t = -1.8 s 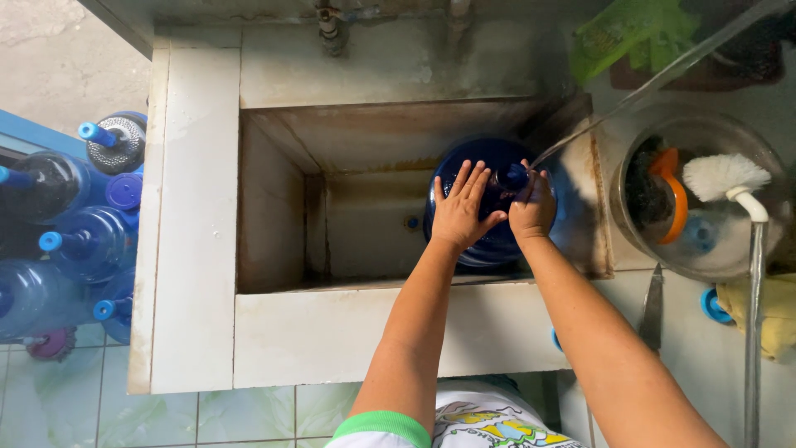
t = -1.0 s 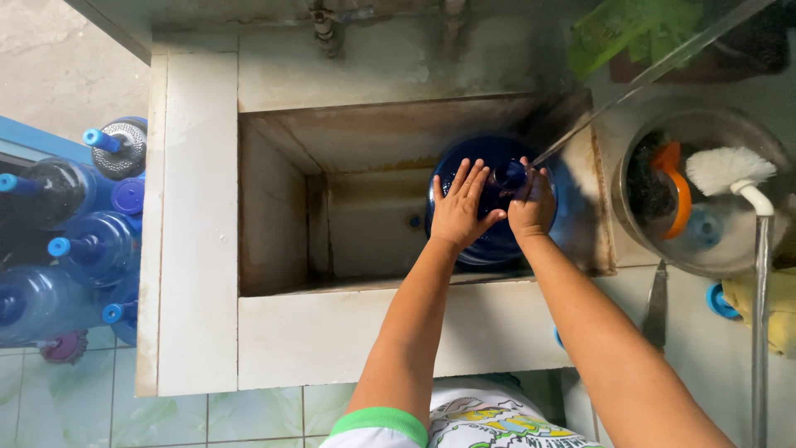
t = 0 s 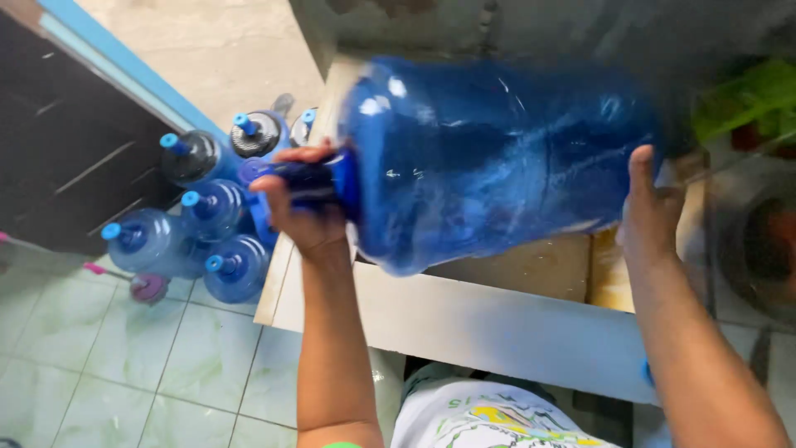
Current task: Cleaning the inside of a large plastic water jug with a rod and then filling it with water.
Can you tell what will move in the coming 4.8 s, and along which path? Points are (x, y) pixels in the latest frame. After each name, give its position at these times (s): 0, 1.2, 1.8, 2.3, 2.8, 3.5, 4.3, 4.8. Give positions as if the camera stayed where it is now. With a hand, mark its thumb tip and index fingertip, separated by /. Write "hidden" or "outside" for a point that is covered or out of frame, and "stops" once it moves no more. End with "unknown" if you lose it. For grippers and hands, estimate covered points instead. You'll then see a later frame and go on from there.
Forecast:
large blue plastic water jug: (485, 159) (507, 151) (603, 120) (566, 108) (598, 124) (552, 175) (578, 233) (570, 227)
left hand: (250, 186)/(292, 156) (317, 179)/(346, 176) (525, 199)/(494, 168) (507, 198)/(485, 164) (477, 193)/(465, 161) (486, 116)/(479, 103) (663, 224)/(644, 193) (626, 217)/(607, 193)
right hand: (640, 156)/(639, 144) (651, 129)/(661, 148) (605, 151)/(735, 64) (517, 188)/(609, 94) (641, 191)/(767, 98) (655, 193)/(670, 200) (617, 225)/(624, 224) (604, 225)/(625, 207)

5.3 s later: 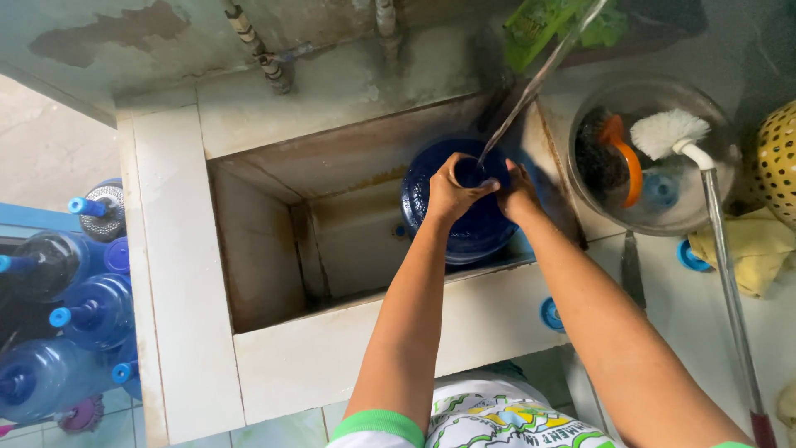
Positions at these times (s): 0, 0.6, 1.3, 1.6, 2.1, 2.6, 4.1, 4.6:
large blue plastic water jug: (460, 202) (461, 202) (463, 200) (463, 200) (465, 197) (327, 232) (376, 155) (385, 166)
left hand: (497, 185)/(473, 165) (497, 186)/(475, 165) (500, 186)/(477, 165) (499, 186)/(475, 166) (502, 184)/(478, 168) (71, 291)/(113, 267) (311, 204)/(348, 194) (345, 182)/(383, 171)
right hand: (496, 180)/(507, 157) (496, 182)/(509, 159) (496, 179)/(511, 158) (496, 180)/(511, 158) (497, 177)/(510, 155) (444, 147)/(435, 152) (286, 250)/(319, 161) (286, 322)/(216, 221)

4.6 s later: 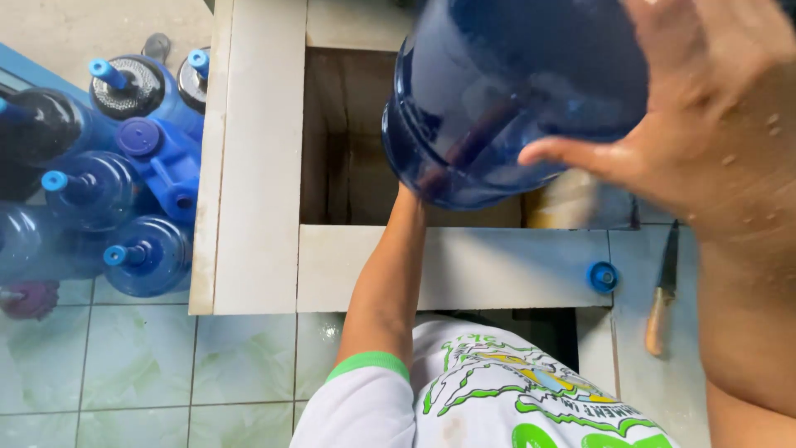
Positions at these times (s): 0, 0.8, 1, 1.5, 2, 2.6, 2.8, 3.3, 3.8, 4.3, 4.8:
large blue plastic water jug: (510, 93) (574, 132) (552, 133) (535, 141) (480, 158) (482, 135) (482, 137) (490, 142) (495, 144) (477, 154) (482, 132)
left hand: (406, 125)/(436, 125) (458, 126)/(457, 145) (462, 152)/(452, 158) (463, 162)/(455, 163) (468, 122)/(454, 117) (451, 121)/(422, 103) (473, 123)/(453, 88) (476, 127)/(474, 99) (474, 125)/(471, 97) (479, 131)/(479, 99) (479, 125)/(478, 93)
right hand: (523, 163)/(610, 12) (635, 144)/(644, 124) (570, 155)/(631, 101) (535, 161)/(586, 114) (458, 168)/(476, 120) (471, 182)/(484, 116) (447, 217)/(452, 144) (445, 184)/(464, 120) (453, 168)/(478, 106) (482, 180)/(482, 132) (475, 151)/(509, 111)

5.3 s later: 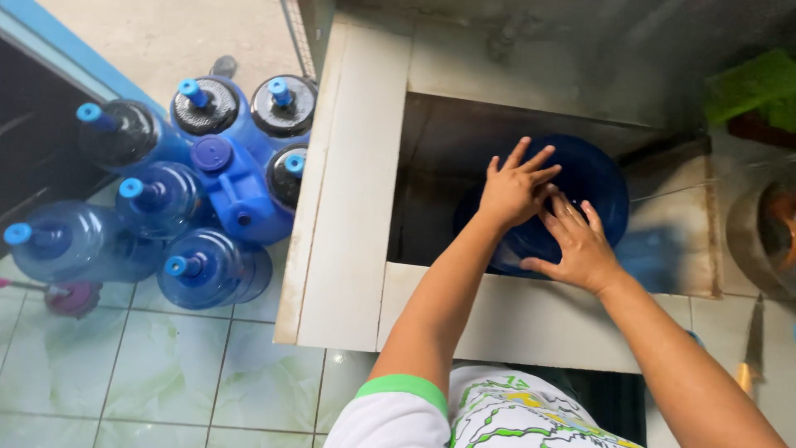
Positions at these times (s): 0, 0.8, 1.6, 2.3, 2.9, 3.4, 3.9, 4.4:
large blue plastic water jug: (550, 205) (553, 184) (557, 162) (507, 208) (485, 236) (467, 264) (456, 262) (461, 267)
left hand: (552, 194)/(559, 172) (526, 177)/(518, 145) (417, 147)/(446, 131) (310, 176)/(373, 126) (248, 276)/(326, 177) (193, 207)/(279, 115) (254, 122)/(357, 103) (262, 100)/(368, 89)
right hand: (525, 259)/(550, 198) (547, 178)/(574, 150) (714, 202)/(663, 155) (711, 196)/(630, 128) (681, 233)/(609, 170) (716, 254)/(628, 154) (750, 362)/(676, 205) (714, 388)/(686, 250)

